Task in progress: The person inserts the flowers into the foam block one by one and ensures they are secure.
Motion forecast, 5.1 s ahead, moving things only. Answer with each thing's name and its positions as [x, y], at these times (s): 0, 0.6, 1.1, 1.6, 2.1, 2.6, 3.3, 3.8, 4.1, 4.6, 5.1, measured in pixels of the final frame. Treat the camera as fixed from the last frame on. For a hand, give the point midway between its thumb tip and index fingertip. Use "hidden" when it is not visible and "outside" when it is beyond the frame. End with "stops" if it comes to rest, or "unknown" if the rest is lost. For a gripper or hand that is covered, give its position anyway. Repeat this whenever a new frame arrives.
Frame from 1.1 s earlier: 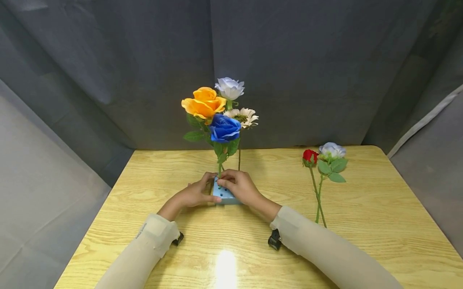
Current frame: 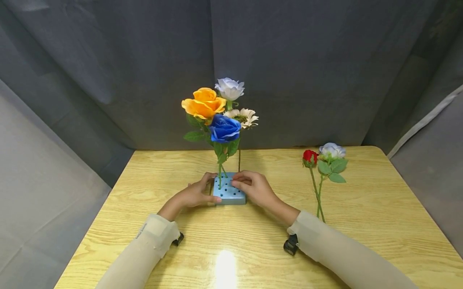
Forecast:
right hand: [239, 180] [248, 180] [261, 181] [277, 182] [293, 182] [309, 183] [324, 189] [325, 199] [324, 202] stops

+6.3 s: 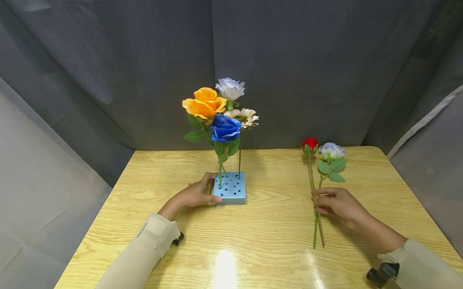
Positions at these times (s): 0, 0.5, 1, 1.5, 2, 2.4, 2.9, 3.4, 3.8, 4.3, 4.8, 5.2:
red rose: [312, 179] [312, 170] [306, 162] [296, 155] [285, 149] [277, 144] [269, 137] [261, 134] [254, 133] [252, 130] [247, 131] [243, 136]
right hand: [318, 194] [313, 188] [305, 186] [296, 182] [285, 177] [277, 174] [267, 168] [256, 163] [250, 161] [248, 158] [244, 159] [242, 163]

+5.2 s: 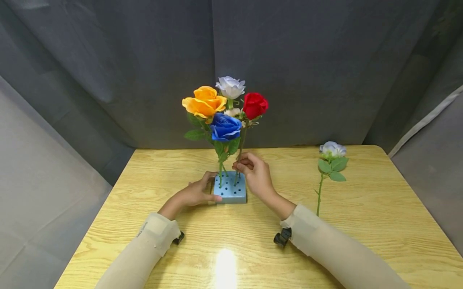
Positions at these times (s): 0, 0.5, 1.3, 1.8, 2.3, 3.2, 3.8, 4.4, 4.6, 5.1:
right hand: [242, 162] [241, 167] [241, 170] [241, 169] [246, 168] [271, 170] [286, 171] [300, 175] [307, 177] [320, 185]

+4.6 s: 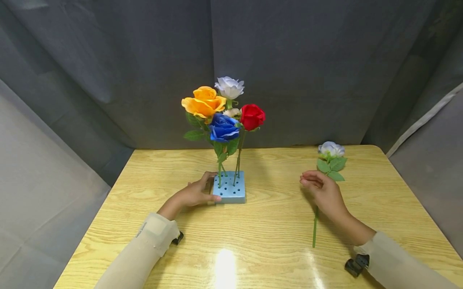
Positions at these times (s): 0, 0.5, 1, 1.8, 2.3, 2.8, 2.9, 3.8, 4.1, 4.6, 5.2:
pale blue rose with leafy stem: [322, 177] [322, 177] [322, 177] [322, 178] [320, 177] [319, 173] [319, 172] [317, 166] [315, 159] [308, 144] [293, 132]
right hand: [306, 177] [319, 185] [321, 192] [321, 195] [320, 193] [320, 188] [320, 188] [312, 186] [308, 186] [299, 182] [282, 175]

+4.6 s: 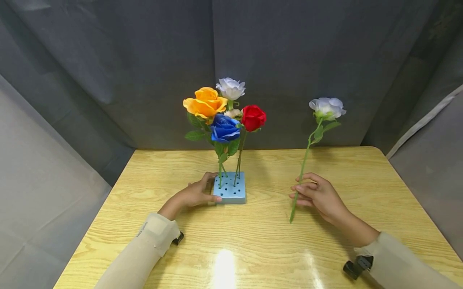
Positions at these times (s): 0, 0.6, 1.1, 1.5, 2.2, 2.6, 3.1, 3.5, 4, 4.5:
pale blue rose with leafy stem: [309, 145] [294, 133] [282, 127] [271, 123] [265, 121] [260, 121] [252, 132] stops
right hand: [299, 182] [283, 176] [269, 173] [260, 169] [253, 166] [250, 166] [247, 173] [246, 176] stops

